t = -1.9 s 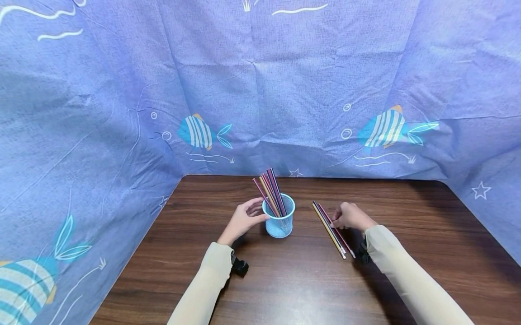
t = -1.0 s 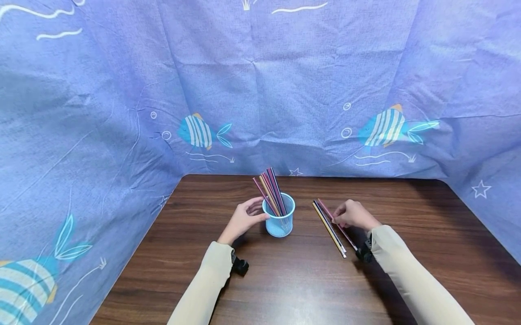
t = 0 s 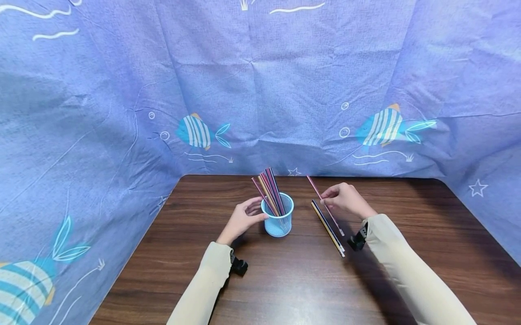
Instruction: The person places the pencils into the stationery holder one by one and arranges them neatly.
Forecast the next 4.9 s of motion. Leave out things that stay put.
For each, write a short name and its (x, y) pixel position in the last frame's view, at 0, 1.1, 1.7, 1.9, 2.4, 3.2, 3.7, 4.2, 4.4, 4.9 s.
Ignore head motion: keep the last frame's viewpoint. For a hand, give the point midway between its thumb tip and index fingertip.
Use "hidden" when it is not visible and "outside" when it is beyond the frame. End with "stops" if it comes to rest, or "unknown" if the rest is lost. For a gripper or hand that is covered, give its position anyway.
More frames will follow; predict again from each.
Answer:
red striped pencil: (325, 204) (294, 174) (282, 171) (278, 171) (273, 182) (272, 197) (271, 198) (272, 197) hidden hidden
right hand: (323, 202) (293, 172) (281, 170) (278, 172) (272, 181) (272, 197) (272, 199) (274, 199) (280, 196) (305, 200)

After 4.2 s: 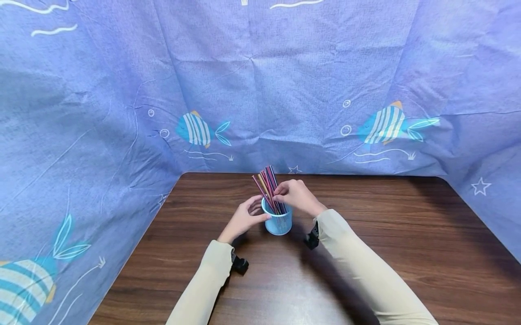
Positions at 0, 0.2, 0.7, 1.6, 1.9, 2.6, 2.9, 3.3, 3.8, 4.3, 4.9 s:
dark blue striped pencil: (329, 224) (329, 224) (329, 224) (329, 224) (330, 224) (334, 221) (335, 220) (338, 220) (337, 215) (331, 206) (319, 194)
right hand: (275, 198) (281, 195) (305, 198) (325, 217) (327, 219) (331, 219) (332, 219) (336, 218) (336, 214) (330, 206) (318, 193)

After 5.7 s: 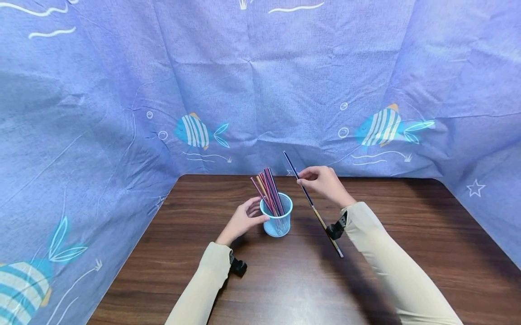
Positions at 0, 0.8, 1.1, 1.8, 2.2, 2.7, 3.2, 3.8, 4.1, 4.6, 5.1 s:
dark blue striped pencil: (300, 181) (286, 171) (279, 175) (275, 190) (275, 195) (275, 194) hidden hidden hidden hidden hidden
right hand: (298, 180) (287, 172) (279, 177) (275, 192) (277, 195) (284, 194) (301, 199) (317, 215) (320, 222) (322, 228) (324, 225)

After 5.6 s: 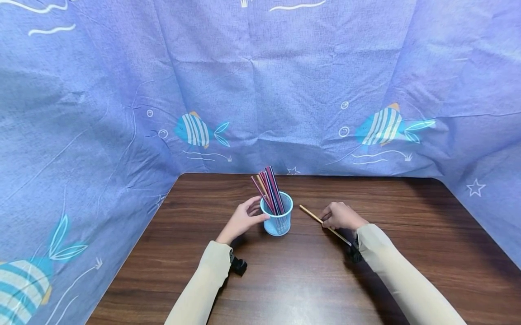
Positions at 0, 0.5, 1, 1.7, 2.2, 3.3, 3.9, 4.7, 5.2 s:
yellow pencil: (326, 226) (325, 222) (322, 215) (314, 199) (305, 187) (280, 169) (272, 179) (270, 193) (270, 196)
right hand: (323, 225) (322, 221) (320, 213) (312, 197) (303, 186) (281, 170) (272, 181) (271, 196) (272, 199)

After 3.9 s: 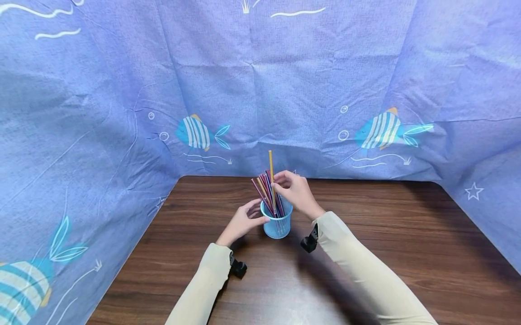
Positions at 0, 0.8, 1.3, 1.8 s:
yellow pencil: (273, 181) (271, 195) (270, 198) (267, 200)
right hand: (272, 183) (271, 198) stops

